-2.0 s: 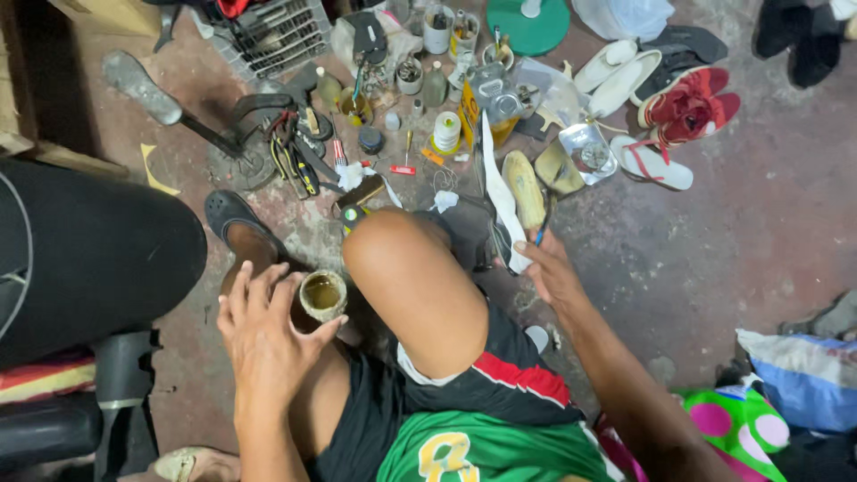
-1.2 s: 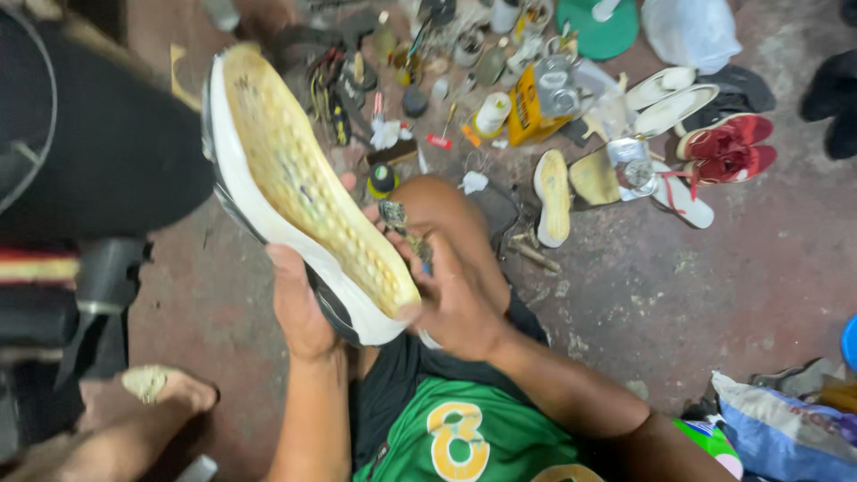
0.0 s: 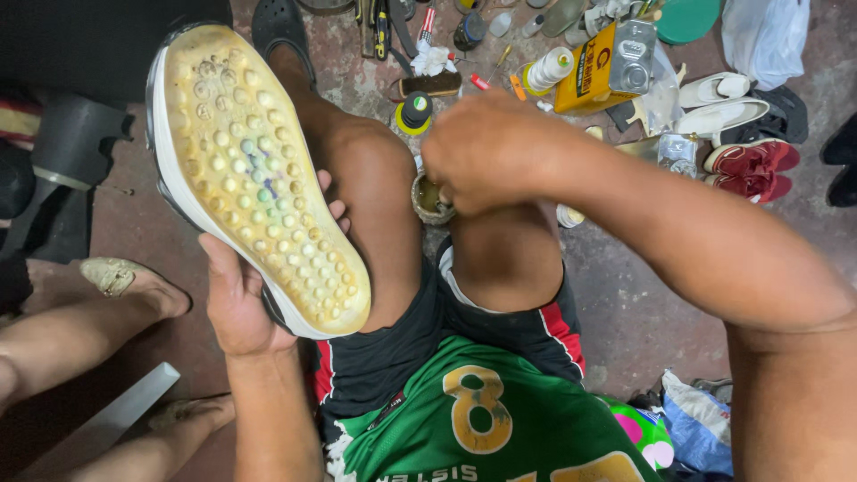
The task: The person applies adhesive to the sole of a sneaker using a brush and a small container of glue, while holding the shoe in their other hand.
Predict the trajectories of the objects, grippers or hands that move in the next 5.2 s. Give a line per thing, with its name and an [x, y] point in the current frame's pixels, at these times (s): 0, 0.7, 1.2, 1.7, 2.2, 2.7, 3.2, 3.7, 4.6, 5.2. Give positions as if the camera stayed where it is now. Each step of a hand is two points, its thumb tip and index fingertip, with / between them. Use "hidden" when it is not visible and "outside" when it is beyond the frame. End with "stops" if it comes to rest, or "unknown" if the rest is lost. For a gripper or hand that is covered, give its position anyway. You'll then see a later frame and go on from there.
white sneaker sole with yellowish dimpled inside: [254, 185] [258, 162] [288, 140] [312, 145] [298, 133] [301, 128] [324, 149] [336, 160] [314, 156] [213, 181]
glue-crusted brush with blue handle: [480, 216] [502, 234] [779, 228] [416, 228] [373, 264] [377, 264] [417, 225] [421, 232] [424, 274] [466, 232]
left hand: [195, 243]/[275, 167] [197, 207]/[279, 141] [220, 186]/[310, 123] [244, 193]/[335, 134] [229, 174]/[327, 116] [224, 157]/[330, 108] [252, 170]/[345, 129] [262, 178]/[337, 146] [279, 262]/[295, 165] [162, 284]/[239, 157]
right hand: [457, 187]/[466, 179] [520, 236]/[512, 233] [801, 235]/[746, 242] [459, 263]/[444, 230] [426, 306]/[405, 263] [434, 314]/[408, 272] [467, 281]/[449, 246] [483, 285]/[456, 251] [478, 322]/[458, 290] [496, 265]/[499, 253]

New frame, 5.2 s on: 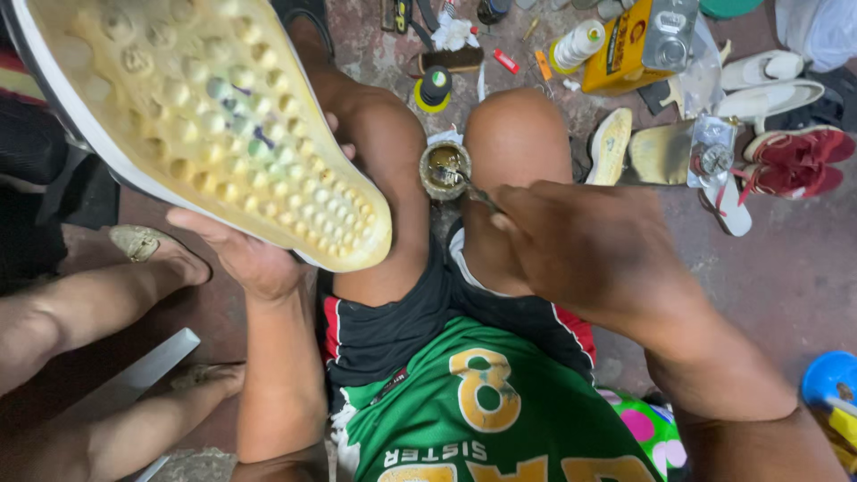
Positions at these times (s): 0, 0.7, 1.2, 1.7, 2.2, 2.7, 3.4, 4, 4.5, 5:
white sneaker sole with yellowish dimpled inside: [221, 127] [248, 105] [309, 113] [303, 127] [250, 149] [265, 149] [297, 153] [344, 166] [308, 157] [329, 197]
glue-crusted brush with blue handle: [479, 195] [540, 231] [405, 165] [421, 257] [412, 245] [397, 288] [407, 264] [402, 206] [487, 214] [459, 172]
left hand: [166, 226]/[249, 108] [175, 163]/[238, 90] [234, 132]/[300, 82] [248, 196]/[292, 144] [203, 232]/[280, 150] [191, 193]/[292, 126] [217, 181]/[288, 133] [269, 178]/[362, 149] [207, 188]/[324, 143] [235, 193]/[337, 146]
right hand: [509, 231]/[513, 219] [591, 221]/[557, 214] [467, 211]/[439, 174] [477, 289]/[453, 262] [470, 280]/[443, 242] [470, 324]/[431, 294] [472, 314]/[442, 275] [479, 236]/[441, 216] [560, 242]/[528, 207] [471, 169]/[488, 167]

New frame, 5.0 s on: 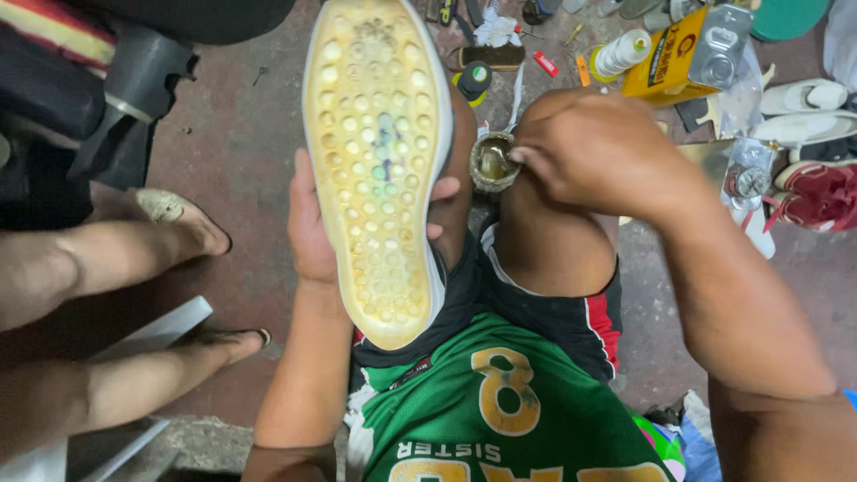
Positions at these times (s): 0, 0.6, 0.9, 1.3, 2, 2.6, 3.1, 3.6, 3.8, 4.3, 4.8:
white sneaker sole with yellowish dimpled inside: [379, 167] [398, 196] [413, 216] [438, 245] [442, 252] [436, 240] [429, 228] [424, 229] [420, 225] [419, 223] [440, 249]
glue-crusted brush with blue handle: [509, 159] [720, 195] [626, 216] [497, 244] [512, 172] [557, 122] [560, 148] [546, 112] [552, 89] [540, 104] [494, 183]
left hand: [290, 150]/[394, 117] [316, 153]/[412, 135] [338, 161]/[431, 151] [381, 181]/[449, 201] [391, 193]/[449, 214] [380, 180]/[454, 202] [368, 171]/[447, 193] [361, 168]/[449, 183] [356, 168]/[443, 177] [353, 168]/[441, 181] [390, 181]/[470, 217]
right hand: [522, 158]/[538, 158] [820, 205]/[756, 199] outside [589, 227]/[547, 210] [593, 173]/[563, 154] [640, 138]/[615, 119] [622, 173]/[608, 143] [613, 138]/[593, 115] [627, 133]/[603, 109] [609, 141]/[591, 112] [568, 191]/[526, 168]

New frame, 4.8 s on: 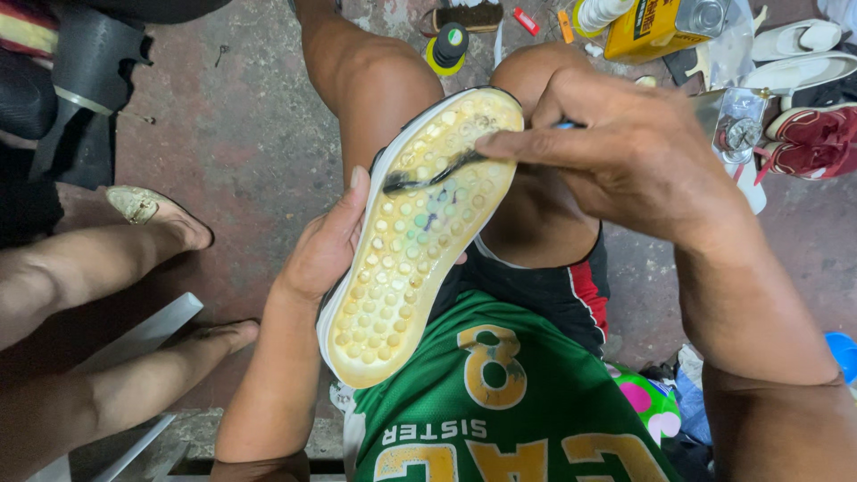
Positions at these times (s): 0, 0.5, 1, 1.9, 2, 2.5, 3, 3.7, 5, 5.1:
white sneaker sole with yellowish dimpled inside: [415, 234] [393, 225] [369, 160] [337, 150] [339, 158] [360, 133] [390, 140] [387, 128] [380, 137] [375, 133]
glue-crusted brush with blue handle: [462, 161] [513, 87] [475, 174] [536, 150] [574, 157] [511, 105] [416, 27] [430, 87] [403, 132] [408, 175]
left hand: [353, 168]/[445, 197] [323, 166]/[413, 185] [276, 156]/[360, 129] [234, 145]/[332, 97] [239, 135]/[353, 90] [261, 132]/[343, 79] [298, 144]/[367, 93] [295, 125]/[370, 77] [280, 83]/[401, 44] [281, 85]/[396, 48]
right hand: [542, 162]/[493, 141] [607, 91]/[562, 76] [559, 190]/[524, 158] [607, 125]/[584, 124] [671, 130]/[628, 140] outside [476, 130]/[454, 78] [472, 161]/[453, 108] [512, 168]/[448, 132] [526, 193]/[457, 156]

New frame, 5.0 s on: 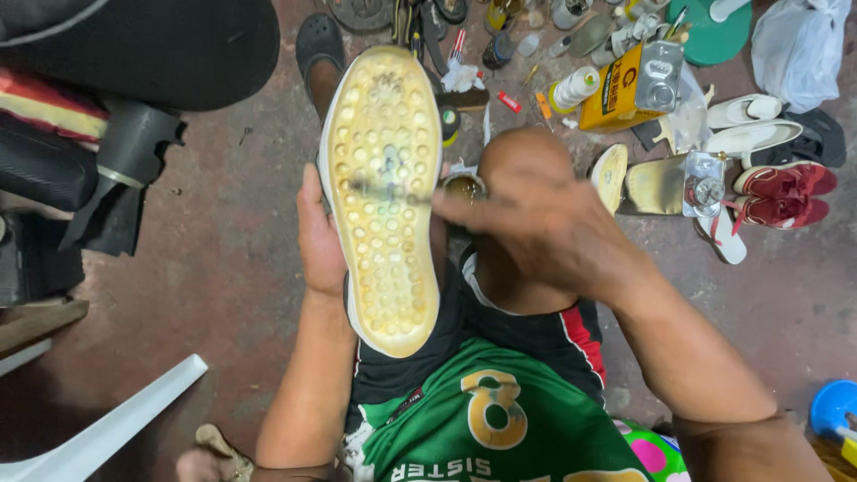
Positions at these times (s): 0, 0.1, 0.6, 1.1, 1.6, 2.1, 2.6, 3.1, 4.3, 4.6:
white sneaker sole with yellowish dimpled inside: [383, 201] [379, 198] [352, 157] [302, 147] [326, 149] [308, 151] [339, 97] [432, 104] [729, 140] [729, 90]
small glue jar: [462, 191] [462, 191] [462, 191] [462, 191] [462, 191] [462, 191] hidden hidden [361, 179] [379, 172]
glue-crusted brush with blue handle: [402, 197] [406, 231] [426, 177] [422, 249] [429, 258] [534, 162] [569, 190] [623, 172] [805, 237] [803, 170]
left hand: [305, 161]/[400, 131] [304, 162]/[396, 133] [268, 142]/[355, 112] [209, 141]/[300, 95] [239, 167]/[301, 120] [210, 160]/[277, 73] [254, 161]/[257, 58] [382, 176]/[378, 75] [392, 205]/[328, 131] [412, 197]/[356, 119]
right hand: [492, 224]/[438, 196] [505, 244]/[446, 215] [499, 239]/[468, 206] [486, 299]/[455, 265] [472, 280]/[450, 257] [537, 221]/[517, 197] [484, 263]/[524, 222] [553, 228]/[544, 169] [760, 215]/[773, 197] [766, 144]/[785, 148]

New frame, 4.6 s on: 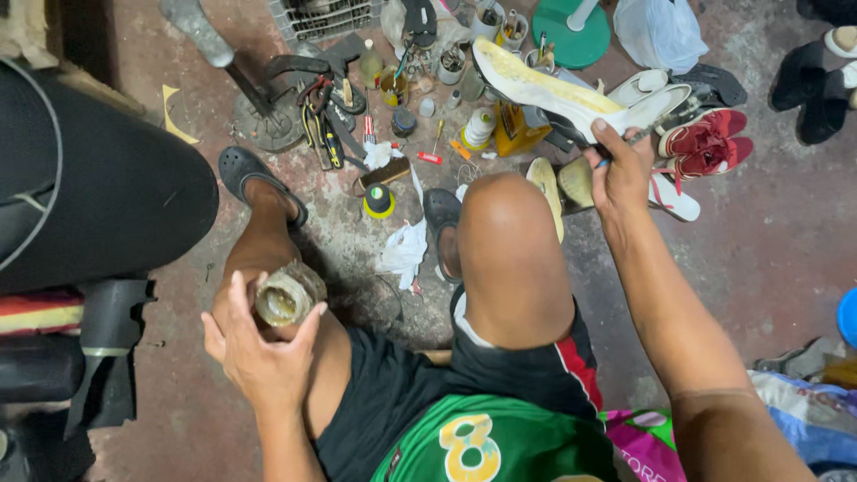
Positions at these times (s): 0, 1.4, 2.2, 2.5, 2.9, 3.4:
white sneaker sole with yellowish dimpled inside: [545, 195] [545, 195] [545, 195] [553, 206] [550, 204] [545, 220]
small glue jar: [288, 297] [316, 234] [348, 204] [351, 215] [351, 215] [344, 264]
glue-crusted brush with blue handle: [643, 131] hidden [588, 238] [572, 226] [576, 216] [578, 244]
left hand: [322, 306]/[236, 274] [338, 221]/[295, 188] [381, 217]/[333, 141] [380, 231]/[337, 151] [378, 233]/[334, 155] [360, 283]/[331, 200]

